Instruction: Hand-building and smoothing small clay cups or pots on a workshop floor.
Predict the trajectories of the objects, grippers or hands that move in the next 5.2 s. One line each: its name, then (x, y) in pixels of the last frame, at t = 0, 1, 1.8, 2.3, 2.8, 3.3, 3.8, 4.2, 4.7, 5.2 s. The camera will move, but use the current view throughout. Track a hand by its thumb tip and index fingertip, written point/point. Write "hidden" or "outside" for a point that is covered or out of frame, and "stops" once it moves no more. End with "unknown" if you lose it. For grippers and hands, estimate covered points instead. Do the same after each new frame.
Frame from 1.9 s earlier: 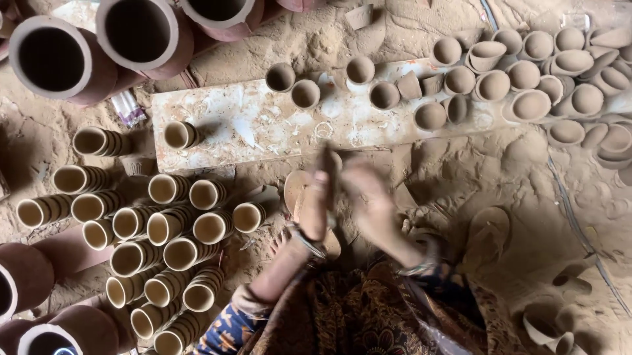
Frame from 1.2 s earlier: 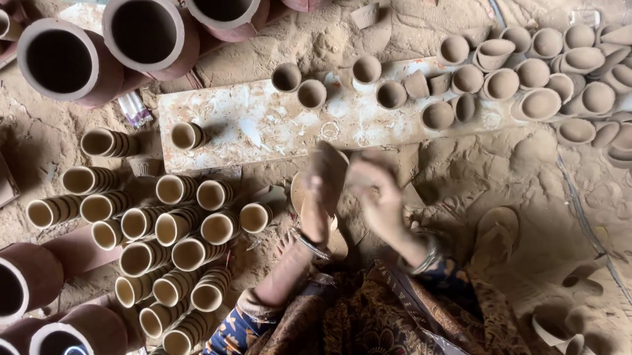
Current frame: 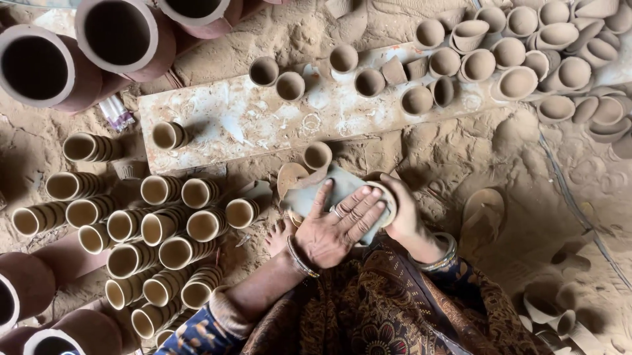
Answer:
small ribbed clay cup: (380, 203) (363, 206) (370, 188) (366, 201) (364, 191) (375, 201) (379, 189) (356, 183) (343, 197) (355, 185)
piece of sandpaper: (331, 199) (325, 200) (349, 220) (327, 205) (343, 224) (355, 230) (314, 208) (322, 216) (317, 215) (315, 210)
left hand: (361, 233)/(382, 206) (327, 182)/(346, 197) (364, 215)/(361, 207) (366, 212)/(381, 211) (355, 225)/(357, 223) (364, 224)/(362, 212) (312, 208)/(318, 181) (321, 212)/(330, 190) (310, 206)/(312, 188) (306, 205)/(314, 186)
right hand: (392, 185)/(377, 182) (376, 180)/(358, 189) (373, 182)/(359, 175) (378, 177)/(364, 187) (364, 190)/(357, 180) (375, 187)/(367, 187) (406, 169)/(366, 167) (382, 182)/(363, 159) (358, 209)/(359, 196) (376, 188)/(360, 179)

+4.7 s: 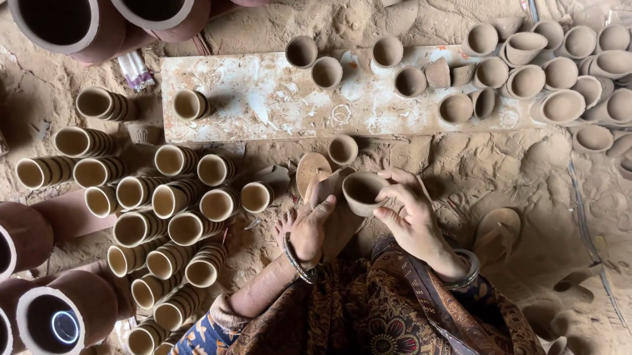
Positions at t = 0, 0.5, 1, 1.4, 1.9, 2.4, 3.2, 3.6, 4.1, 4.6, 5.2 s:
small ribbed clay cup: (365, 193) (380, 184) (376, 193) (371, 205) (365, 204) (365, 199) (385, 211) (377, 210) (365, 209) (361, 224) (362, 215)
piece of sandpaper: (336, 207) (336, 202) (339, 204) (350, 195) (341, 191) (327, 184) (343, 204) (349, 209) (346, 187) (342, 197) (352, 186)
left hand: (331, 197)/(334, 178) (329, 196)/(338, 177) (337, 200)/(320, 190) (372, 206)/(362, 163) (360, 189)/(353, 148) (321, 175)/(327, 144) (384, 222)/(380, 177) (389, 226)/(386, 182) (330, 181)/(357, 163) (368, 201)/(369, 161) (344, 185)/(361, 164)
right hand: (379, 209)/(382, 195) (402, 191)/(385, 178) (376, 218)/(375, 203) (372, 214)/(369, 216) (370, 218)/(373, 225) (375, 222)/(369, 213) (382, 218)/(382, 217) (379, 231)/(378, 230) (370, 228)/(370, 222) (368, 232)/(371, 232) (364, 237)/(367, 227)

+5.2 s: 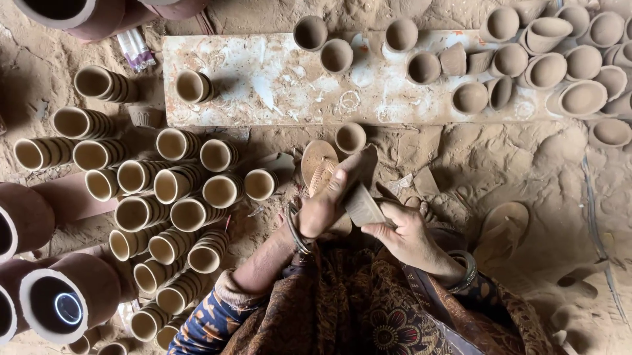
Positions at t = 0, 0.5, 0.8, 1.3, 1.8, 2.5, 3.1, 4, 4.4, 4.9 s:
small ribbed clay cup: (363, 206) (365, 208) (365, 209) (372, 211) (374, 185) (357, 191) (339, 204) (147, 270) (143, 340) (207, 311)
piece of sandpaper: (355, 176) (360, 192) (364, 181) (361, 176) (310, 188) (314, 202) (328, 244) (199, 286) (190, 345) (244, 322)
left hand: (348, 175)/(365, 154) (387, 202)/(387, 156) (360, 184)/(376, 159) (363, 184)/(369, 150) (297, 181)/(308, 158) (303, 204)/(314, 199) (333, 228)/(336, 207) (181, 286)/(163, 272) (173, 350)/(160, 343) (230, 321)/(215, 311)
right hand: (366, 228)/(368, 218) (375, 221)/(386, 226) (372, 229)/(374, 222) (374, 229)/(380, 225) (398, 184)/(380, 173) (372, 212)/(362, 208) (361, 220)/(354, 214) (387, 163)/(386, 156) unknown

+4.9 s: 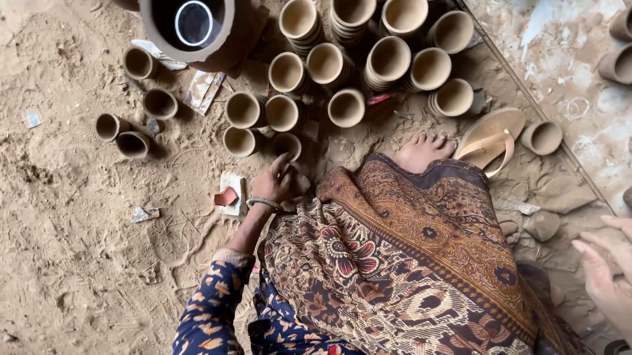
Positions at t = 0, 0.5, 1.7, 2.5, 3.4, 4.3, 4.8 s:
small ribbed clay cup: (285, 148) (287, 151) hidden (455, 146) hidden hidden hidden
small ribbed clay cup: (622, 25) (622, 25) (622, 25) (607, 52) (564, 229) (560, 243) (580, 268)
piece of sandpaper: (297, 185) (294, 181) (596, 211) (557, 199) (547, 202) (520, 197) (533, 195)
left hand: (288, 174)/(284, 154) (284, 167)/(287, 157) (592, 205)/(568, 205) (556, 197)/(556, 194) (547, 200)/(548, 200) (524, 190)/(521, 189) (534, 190)/(536, 197)
right hand: (585, 247)/(592, 245) (578, 253)/(585, 248) (482, 255)/(490, 246) (625, 79)/outside outside outside outside

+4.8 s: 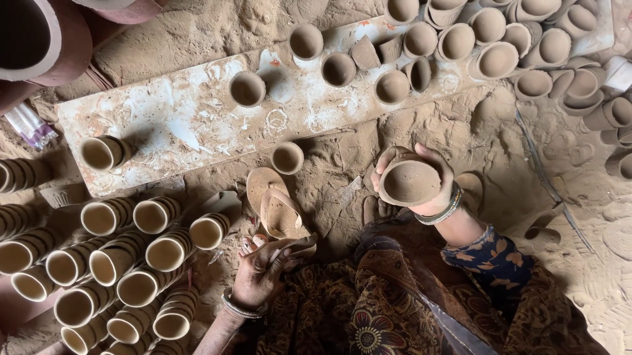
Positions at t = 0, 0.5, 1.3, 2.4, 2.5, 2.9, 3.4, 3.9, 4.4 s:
small ribbed clay cup: (410, 182) (446, 150) hidden hidden hidden hidden hidden (391, 226) (403, 214)
piece of sandpaper: (296, 250) (170, 249) (362, 237) (368, 224) (357, 213) (382, 238) (355, 199) (362, 206) (363, 203)
left hand: (289, 253)/(302, 243) (149, 254)/(162, 235) (376, 284)/(412, 240) (383, 234)/(386, 208) (357, 207)/(363, 187) (383, 221)/(393, 190) (354, 187)/(358, 168) (352, 199)/(354, 180) (359, 192)/(367, 173)
right hand: (422, 144)/(384, 170) (428, 142)/(382, 145) (360, 201)/(325, 206) (353, 221)/(356, 212) (352, 219)/(359, 216) (356, 220)/(355, 218) (364, 227)/(365, 219) (362, 222)/(363, 225) (364, 205)/(341, 202)

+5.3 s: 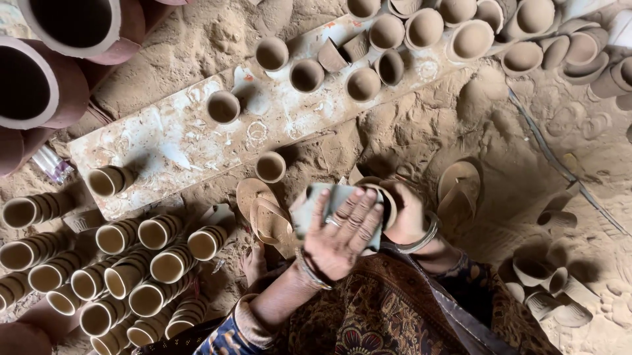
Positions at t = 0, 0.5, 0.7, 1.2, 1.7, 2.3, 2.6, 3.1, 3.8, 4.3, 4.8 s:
small ribbed clay cup: (378, 202) (378, 197) (369, 200) (374, 193) (377, 181) (385, 191) (402, 190) (396, 177) (415, 178) (402, 191) (390, 187)
piece of sandpaper: (334, 215) (359, 229) (350, 224) (324, 173) (364, 208) (337, 167) (382, 215) (386, 206) (316, 207) (348, 178) (376, 221)
left hand: (330, 220)/(347, 199) (375, 226)/(373, 203) (377, 224)/(369, 198) (348, 162)/(361, 184) (386, 220)/(387, 186) (354, 151)/(378, 176) (389, 224)/(393, 207) (392, 218)/(420, 200) (310, 201)/(312, 167) (379, 208)/(401, 190) (388, 228)/(388, 193)
right hand: (401, 180)/(375, 182) (397, 192)/(378, 171) (385, 174)/(363, 183) (382, 166)/(368, 184) (401, 159)/(381, 162) (392, 165)/(374, 180) (415, 166)/(394, 168) (419, 146)/(397, 154) (435, 149)/(390, 170) (415, 170)/(396, 168) (404, 176)/(387, 163)

